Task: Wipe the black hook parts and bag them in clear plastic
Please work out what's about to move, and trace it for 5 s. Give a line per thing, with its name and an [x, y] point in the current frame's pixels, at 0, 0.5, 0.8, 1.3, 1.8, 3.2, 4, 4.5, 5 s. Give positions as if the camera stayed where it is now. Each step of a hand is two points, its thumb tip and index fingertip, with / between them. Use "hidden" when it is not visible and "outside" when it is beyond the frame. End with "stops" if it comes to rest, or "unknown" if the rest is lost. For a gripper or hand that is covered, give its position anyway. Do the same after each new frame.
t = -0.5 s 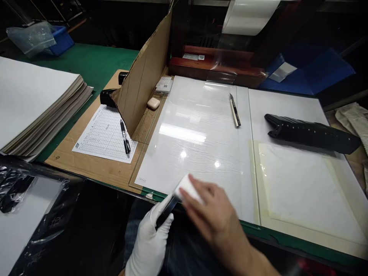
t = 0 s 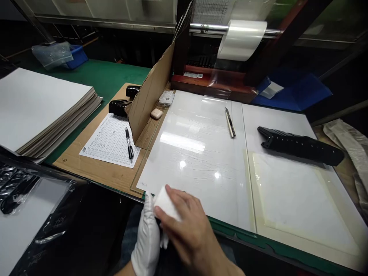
white sponge pad: [166, 204] [180, 199] [200, 190] [202, 221] [188, 215] [189, 203] [178, 222] [168, 204] [173, 188]
black hook part: [166, 213] [166, 212] [174, 202] [182, 221] [178, 222] [178, 217] hidden hidden [162, 214]
right hand: [176, 212]/[164, 200] [187, 211]/[174, 195] [191, 210]/[184, 190] [200, 214]/[187, 199] [204, 218]/[187, 200] [203, 210]/[190, 194] [193, 243]/[183, 226] [182, 218]/[169, 204] [182, 208]/[170, 192]

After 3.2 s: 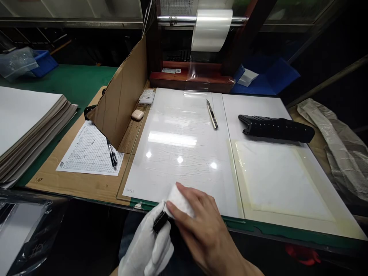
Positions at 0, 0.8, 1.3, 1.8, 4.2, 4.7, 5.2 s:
white sponge pad: [178, 202] [166, 224] [157, 207] [162, 189] [138, 133] stops
black hook part: [160, 222] hidden hidden [155, 219] [169, 180] [148, 186] [195, 158]
clear plastic bag film: [198, 79] [198, 79] [198, 79] [198, 79] [198, 79] [193, 87] [194, 154]
left hand: [171, 210]/[175, 222] [182, 224]/[177, 216] [167, 206]/[169, 202] [161, 206]/[164, 195] [186, 173]/[181, 164] [140, 161]/[155, 175] [200, 139]/[195, 151]
right hand: [189, 208]/[173, 194] [177, 246]/[159, 233] [168, 221]/[149, 210] [167, 210]/[150, 197] unknown

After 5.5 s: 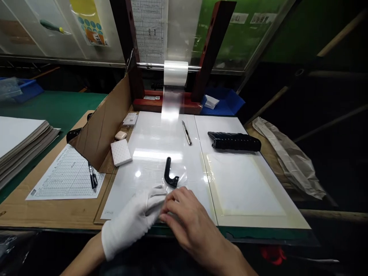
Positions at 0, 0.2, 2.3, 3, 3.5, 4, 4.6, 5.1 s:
white sponge pad: [121, 153] [121, 153] [121, 153] [175, 203] [172, 223] [155, 240] [158, 236] [168, 213]
black hook part: hidden hidden [95, 226] [159, 217] [149, 240] [139, 262] [138, 255] [145, 240]
left hand: [164, 201]/[174, 199] [163, 186]/[162, 203] [91, 227]/[103, 228] [173, 211]/[175, 212] unknown
right hand: [164, 214]/[162, 216] [169, 193]/[170, 178] [116, 190]/[123, 189] [171, 225]/[162, 204] [169, 233]/[158, 216] [158, 241]/[151, 222] [160, 231]/[157, 214] [169, 224]/[159, 210]

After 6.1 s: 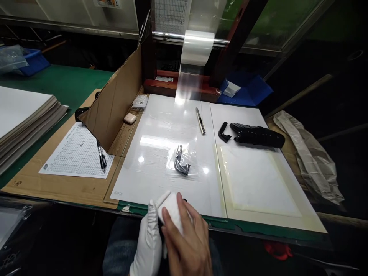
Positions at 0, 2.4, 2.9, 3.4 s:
white sponge pad: [171, 211] hidden [168, 229] [155, 214]

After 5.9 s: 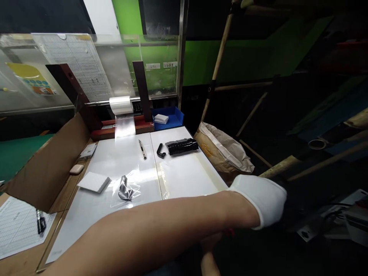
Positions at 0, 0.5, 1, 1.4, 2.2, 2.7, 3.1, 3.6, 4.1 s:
black hook part: hidden [250, 205] [134, 222] [128, 174] stops
metal utility knife: [143, 150] [143, 150] [143, 150] [143, 150] [143, 146] [126, 144] [149, 143] [132, 144] [136, 149]
left hand: [274, 213]/[281, 211] [236, 212]/[236, 209] [123, 204]/[145, 212] [106, 209]/[110, 199] [132, 179]/[133, 168] [121, 148]/[122, 141] [121, 152]/[121, 146] [121, 154]/[121, 150] [113, 190]/[116, 195]

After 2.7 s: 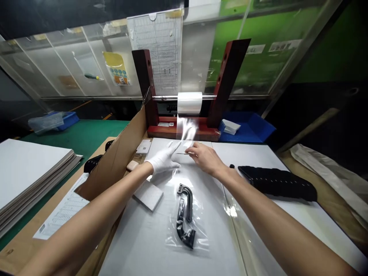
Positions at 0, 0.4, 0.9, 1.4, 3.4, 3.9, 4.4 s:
black hook part: [182, 227] [182, 227] [182, 227] [182, 232] outside outside hidden
black hook part: [188, 199] [188, 199] [188, 199] [187, 201] outside outside hidden
clear plastic bag film: [186, 215] [187, 214] [184, 213] [186, 219] outside outside hidden
metal utility knife: [187, 153] [217, 159] [199, 157] [201, 162] stops
left hand: [182, 158]/[183, 148] [177, 160]/[178, 152] [182, 167]/[181, 160] [176, 227]/[177, 235] outside outside unknown
right hand: [187, 154]/[186, 153] [215, 154]/[212, 157] [196, 164]/[195, 165] [208, 230]/[198, 238] unknown

